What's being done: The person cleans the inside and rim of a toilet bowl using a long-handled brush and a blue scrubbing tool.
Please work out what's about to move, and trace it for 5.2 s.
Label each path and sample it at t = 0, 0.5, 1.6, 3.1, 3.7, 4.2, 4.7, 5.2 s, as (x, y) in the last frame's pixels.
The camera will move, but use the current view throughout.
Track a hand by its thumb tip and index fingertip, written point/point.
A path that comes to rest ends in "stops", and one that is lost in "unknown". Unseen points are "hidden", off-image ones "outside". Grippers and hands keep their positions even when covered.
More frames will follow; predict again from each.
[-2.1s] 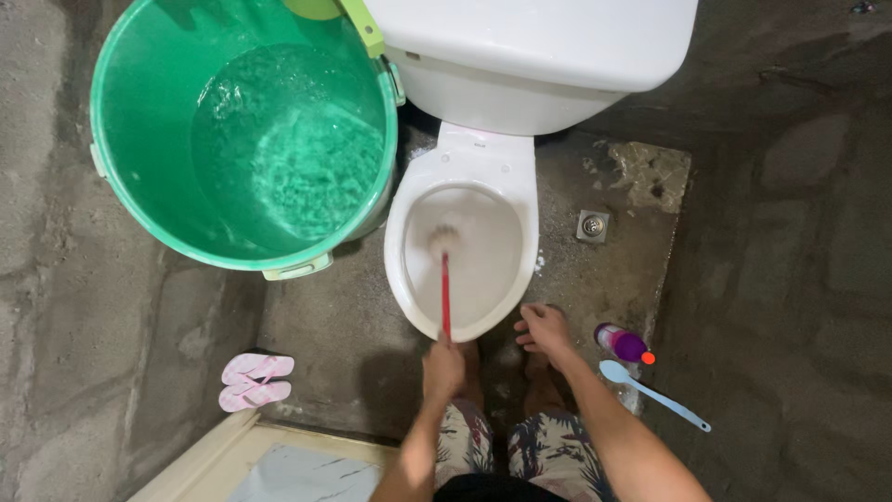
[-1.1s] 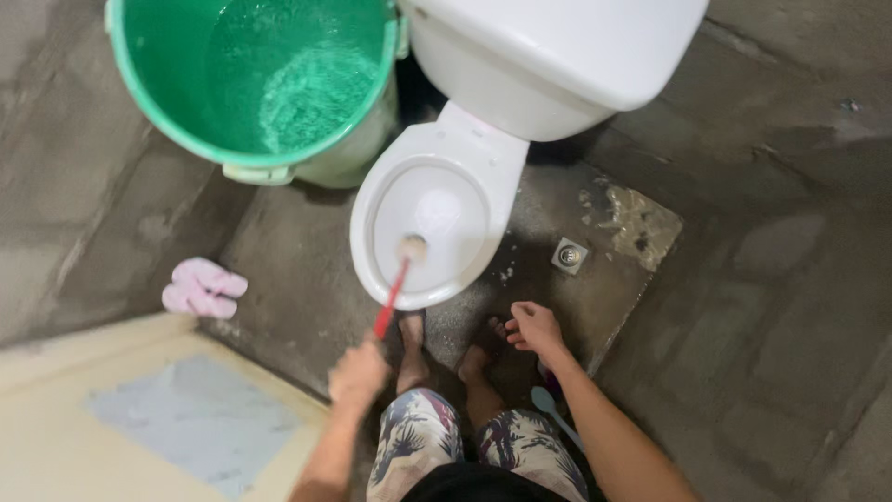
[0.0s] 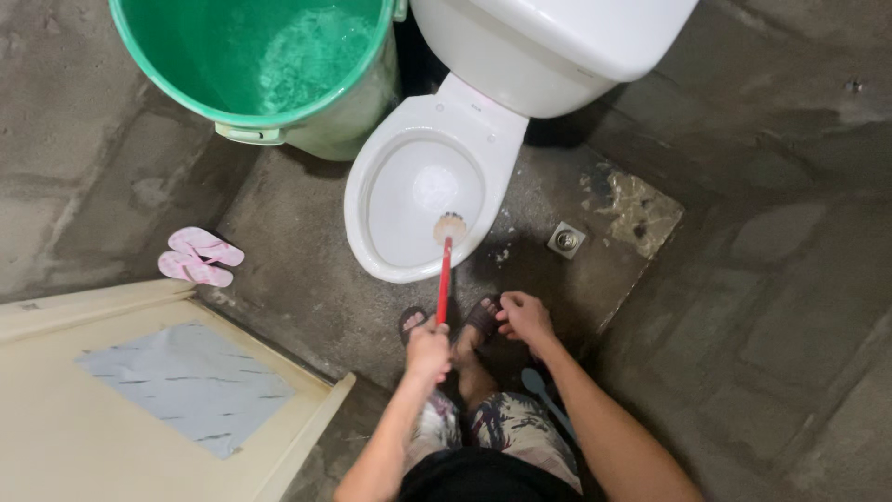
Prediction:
red-handled toilet brush: (445, 279) (580, 294) (629, 351) (623, 341) stops
light blue scrubbing brush: (549, 404) (549, 404) (549, 404) (549, 404) (572, 404) (599, 414) (618, 362) (542, 226)
left hand: (445, 327)/(440, 314) (566, 331)/(555, 302) (599, 367)/(596, 357) (615, 364)/(623, 353) (619, 370)/(622, 364) (593, 347)/(595, 343) (560, 329)/(543, 334) (543, 236)/(549, 252)
right hand: (507, 300)/(503, 298) (545, 316)/(557, 272) (590, 382)/(596, 384) (586, 420)/(586, 423) (596, 425)/(578, 427) (612, 427)/(605, 431) (622, 380)/(627, 386) (572, 272)/(570, 274)

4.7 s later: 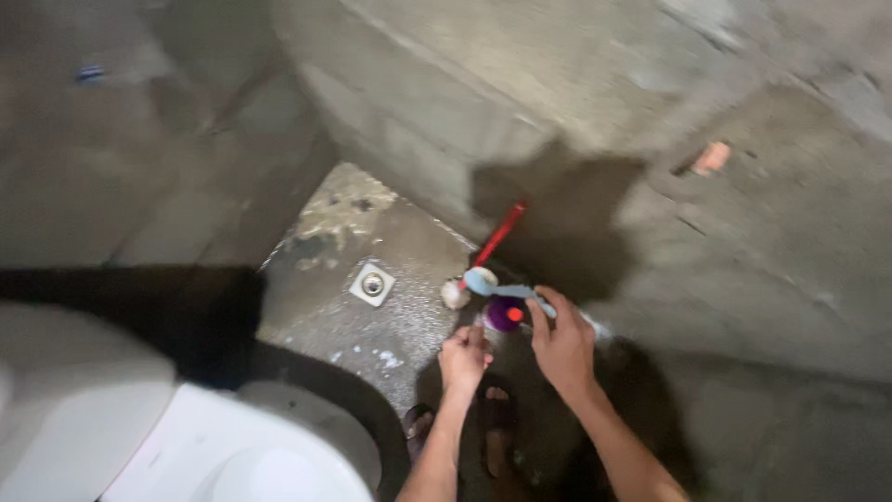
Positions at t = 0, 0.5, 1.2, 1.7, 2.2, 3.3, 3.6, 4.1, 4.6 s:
light blue scrubbing brush: (511, 291) (342, 374) (309, 407) (303, 409) (313, 383) (262, 410) (273, 381) (287, 367) (294, 364)
left hand: (479, 324)/(486, 340) (353, 370)/(373, 365) (321, 398)/(316, 403) (317, 407)/(307, 421) (331, 383)/(327, 392) (268, 400)/(266, 411) (289, 373)/(298, 366) (283, 375)/(314, 359) (285, 367)/(318, 349)
right hand: (532, 301)/(541, 288) (389, 368)/(394, 359) (332, 396)/(341, 387) (322, 396)/(332, 385) (298, 400)/(308, 385) (291, 357)/(291, 345) (317, 357)/(299, 352) (328, 349)/(334, 341) (342, 333)/(342, 327)

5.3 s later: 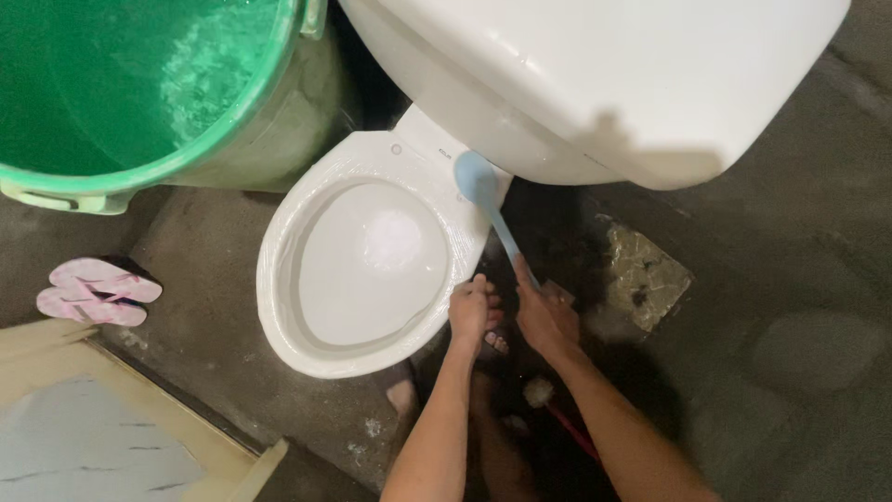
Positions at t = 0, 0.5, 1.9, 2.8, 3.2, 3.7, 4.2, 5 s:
light blue scrubbing brush: (502, 230) (470, 191) (501, 229) (497, 197) (488, 174) (519, 211) (457, 151) (434, 200)
left hand: (479, 275)/(490, 289) (433, 273)/(446, 282) (427, 299)/(437, 301) (455, 300)/(465, 311) (457, 294)/(469, 300) (448, 294)/(457, 298) (434, 295)/(445, 299) (382, 309)/(396, 313)
right hand: (517, 294)/(519, 256) (489, 249)/(488, 212) (522, 287)/(518, 253) (533, 244)/(522, 212) (527, 219)/(513, 187) (555, 259)/(544, 225) (488, 200)/(481, 169) (462, 253)/(460, 220)

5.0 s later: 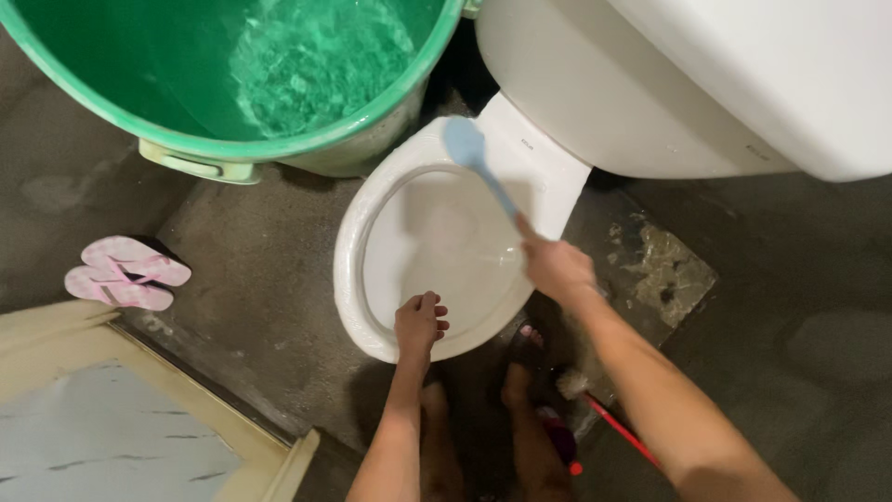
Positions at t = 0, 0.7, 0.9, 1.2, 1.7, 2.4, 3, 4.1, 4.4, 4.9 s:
light blue scrubbing brush: (499, 192) (473, 208) (499, 190) (472, 211) (521, 187) (554, 253) (526, 347) (442, 351) (423, 318) (387, 276)
left hand: (433, 296)/(442, 302) (414, 291)/(424, 297) (403, 291)/(415, 296) (401, 286)/(414, 291) (419, 295)/(430, 300) (467, 304)/(474, 309) (504, 355)/(508, 365) (458, 389)/(455, 387) (431, 352)/(427, 351) (403, 319)/(389, 297)
right hand: (525, 247)/(520, 215) (507, 264)/(495, 219) (523, 255)/(517, 217) (504, 269)/(500, 234) (541, 249)/(543, 220) (587, 308)/(585, 281) (570, 398)/(557, 362) (515, 381)/(512, 360) (508, 372)/(506, 354) (511, 353)/(508, 336)

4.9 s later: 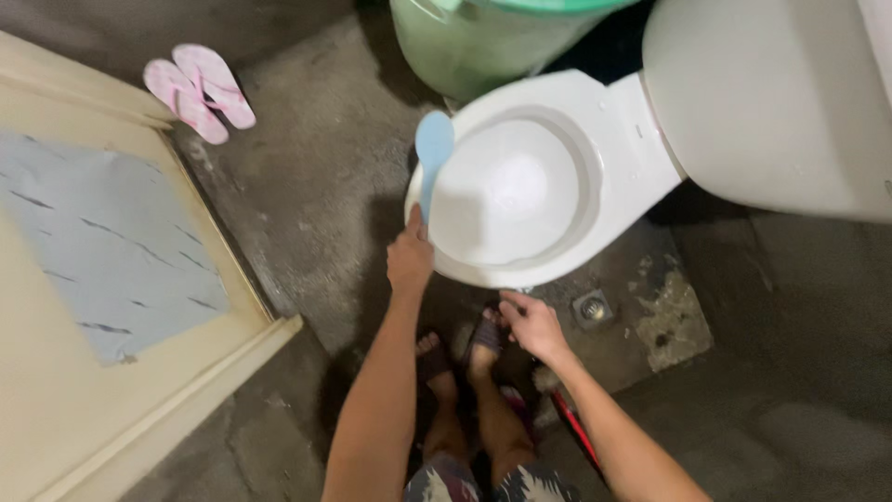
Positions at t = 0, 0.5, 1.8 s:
light blue scrubbing brush: (426, 188) (423, 161) (471, 188)
left hand: (422, 233)/(416, 210) (409, 195)/(408, 185) (451, 226)/(460, 210)
right hand: (504, 306)/(503, 294) (497, 278)/(498, 265) (485, 223)/(488, 227)

